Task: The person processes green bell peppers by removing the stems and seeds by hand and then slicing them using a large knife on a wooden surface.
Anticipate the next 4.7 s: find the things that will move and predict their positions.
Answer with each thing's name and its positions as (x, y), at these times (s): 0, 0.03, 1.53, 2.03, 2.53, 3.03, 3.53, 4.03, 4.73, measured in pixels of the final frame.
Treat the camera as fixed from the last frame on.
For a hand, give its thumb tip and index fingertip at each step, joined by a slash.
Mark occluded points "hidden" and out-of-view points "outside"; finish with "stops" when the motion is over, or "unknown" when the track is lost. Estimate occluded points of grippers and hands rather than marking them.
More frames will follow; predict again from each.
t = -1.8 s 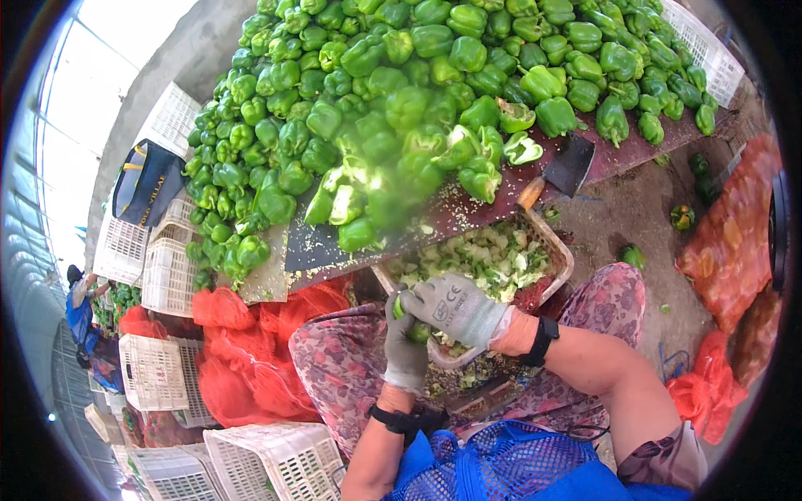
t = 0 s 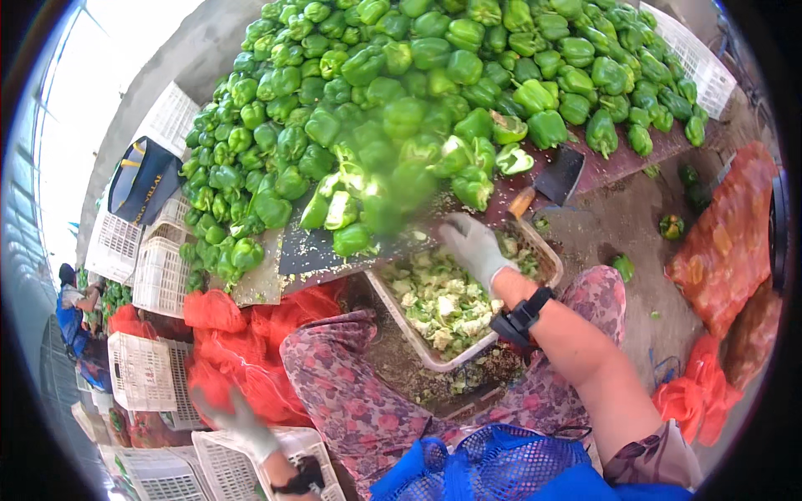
small green pepper section: hidden hidden (409, 251) (384, 275) (400, 286) (396, 303) (394, 303) (392, 301) (397, 292)
left hand: (231, 389)/(195, 386) (244, 374)/(207, 367) (393, 255)/(403, 249) (367, 279)/(378, 258) (384, 274)/(395, 264) (390, 285)/(393, 272) (391, 289)/(395, 277) (388, 286)/(391, 275) (382, 279)/(392, 272)
right hand: (444, 226)/(448, 216) (439, 232)/(443, 220) (434, 253)/(426, 240) (404, 292)/(406, 269) (404, 310)/(406, 279) (400, 324)/(400, 295) (397, 328)/(403, 306) (402, 328)/(401, 306) (402, 315)/(415, 307)

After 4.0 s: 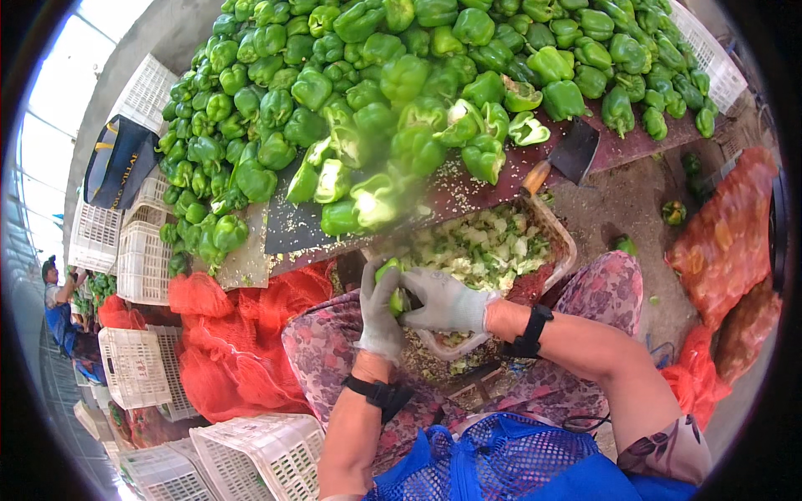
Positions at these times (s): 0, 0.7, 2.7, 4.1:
small green pepper section: (393, 287) (399, 277) (193, 434) hidden
wide green pepper half: (375, 200) (375, 200) (375, 200) (397, 299)
left hand: (389, 271)/(391, 256) (381, 262)/(391, 253) (191, 425)/(170, 423) (388, 279)/(409, 267)
right hand: (405, 317)/(403, 291) (406, 303)/(419, 292) (435, 223)/(434, 223) (407, 330)/(401, 292)

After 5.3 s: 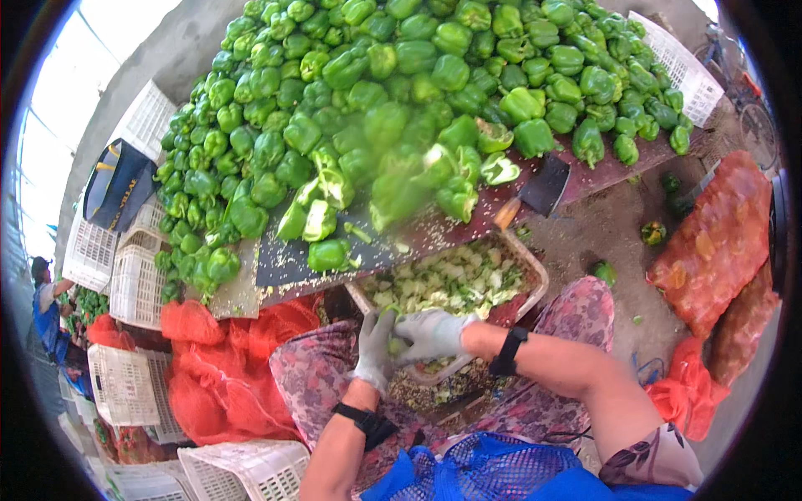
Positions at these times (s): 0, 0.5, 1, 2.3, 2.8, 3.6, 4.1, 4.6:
wide green pepper half: (392, 332) (389, 321) (353, 307) (354, 332) hidden hidden hidden hidden
large green pepper half: hidden hidden hidden (403, 201) (443, 184) (402, 290) (390, 285) (380, 295)
left hand: (387, 314)/(391, 312) (394, 307)/(390, 304) (333, 302)/(330, 290) (317, 325)/(337, 306) (188, 449)/(174, 454) (373, 280)/(396, 267) (385, 289)/(391, 276) (387, 278)/(408, 278)
right hand: (400, 365)/(407, 344) (401, 348)/(412, 336) (418, 308)/(437, 298) (406, 297)/(407, 283) (437, 210)/(450, 175) (408, 272)/(406, 256) (410, 315)/(405, 294) (397, 323)/(386, 298)

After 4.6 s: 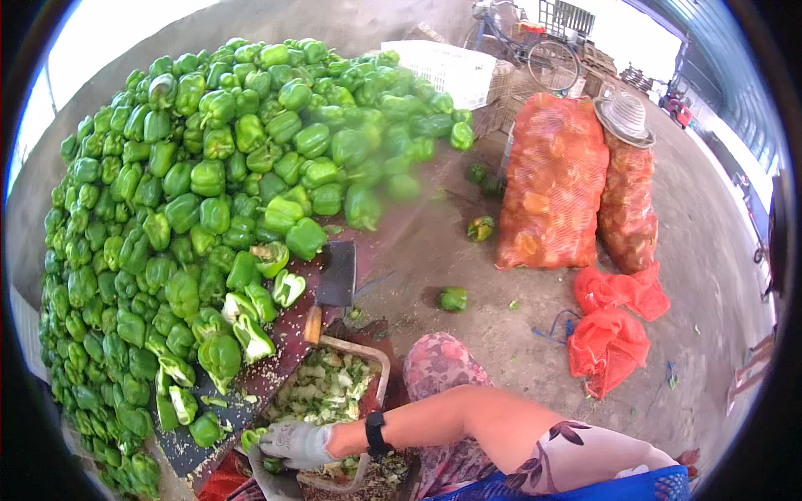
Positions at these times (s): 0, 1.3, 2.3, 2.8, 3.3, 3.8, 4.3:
large green pepper half: (259, 447) (267, 456) (259, 459) (249, 467) (257, 464) (258, 463) (263, 457)
left hand: (255, 431)/(272, 421) (265, 428)/(275, 419) (245, 458)/(245, 454) (217, 469)/(221, 450) (230, 465)/(238, 441) (233, 462)/(248, 439) (265, 463)/(228, 448)
right hand: (289, 461)/(266, 447) (293, 472)/(274, 453) (287, 469)/(277, 455) (278, 425)/(288, 405) (271, 466)/(264, 444) (284, 478)/(273, 459) (256, 429)/(240, 423)

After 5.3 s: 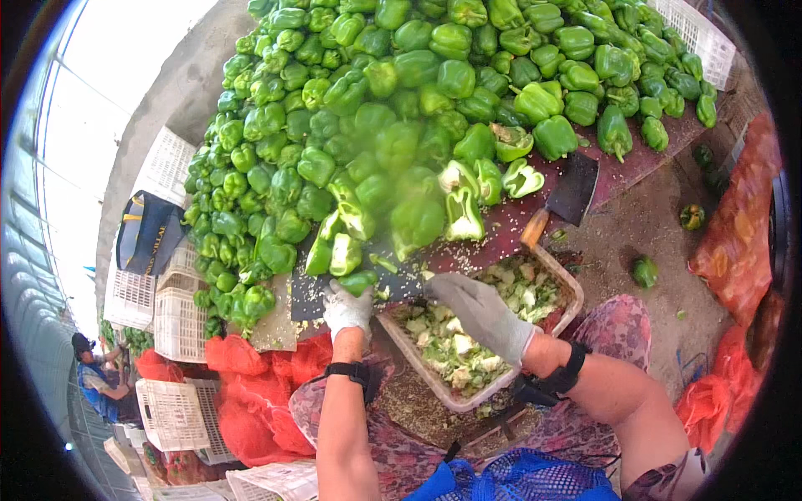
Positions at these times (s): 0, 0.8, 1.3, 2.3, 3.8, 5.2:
oblong green pepper section: (357, 283) (385, 337) (404, 366) (412, 376) hidden (419, 337)
left hand: (369, 289)/(331, 281) (353, 332)/(389, 315) (379, 353)/(409, 342) (371, 359)/(413, 344) (384, 344)/(381, 342) (402, 347)/(390, 330)
right hand: (439, 286)/(432, 283) (420, 358)/(395, 329) (417, 397)/(410, 381) (414, 361)/(419, 331) (425, 337)/(423, 322) (426, 358)/(430, 320)

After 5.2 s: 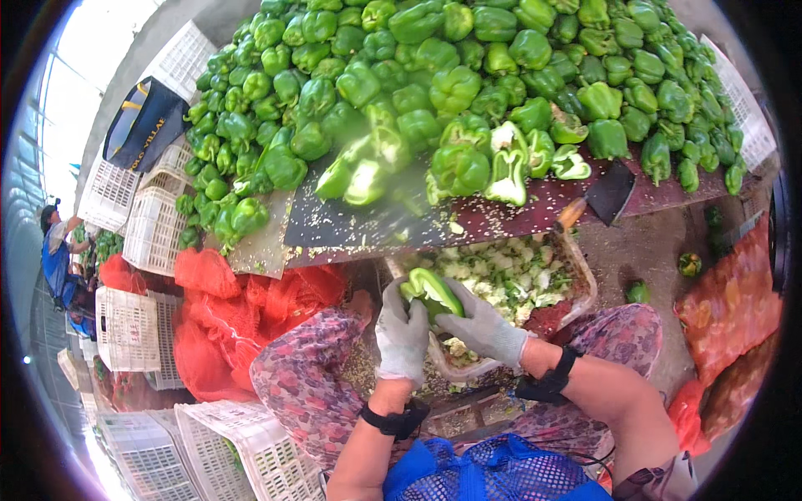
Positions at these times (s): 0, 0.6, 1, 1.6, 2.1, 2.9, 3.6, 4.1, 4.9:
oblong green pepper section: (432, 293) (449, 305) (467, 278) (434, 307) (251, 377) hidden hidden hidden hidden
small pale green pepper scrap: hidden hidden hidden hidden (416, 196) (416, 196) (439, 250) (173, 406) hidden
left hand: (409, 299)/(399, 279) (434, 316)/(438, 291) (433, 296)/(420, 285) (373, 273)/(406, 251) (241, 377)/(247, 360) (420, 224)/(406, 200) (421, 273)/(421, 253) (173, 417)/(155, 404) (363, 214)/(352, 204)
right hand: (438, 318)/(446, 277) (459, 329)/(452, 303) (480, 297)/(480, 265) (475, 306)/(455, 269) (424, 372)/(416, 309) (433, 344)/(430, 308) (469, 271)/(481, 224) (472, 272)/(470, 238) (450, 313)/(451, 288)

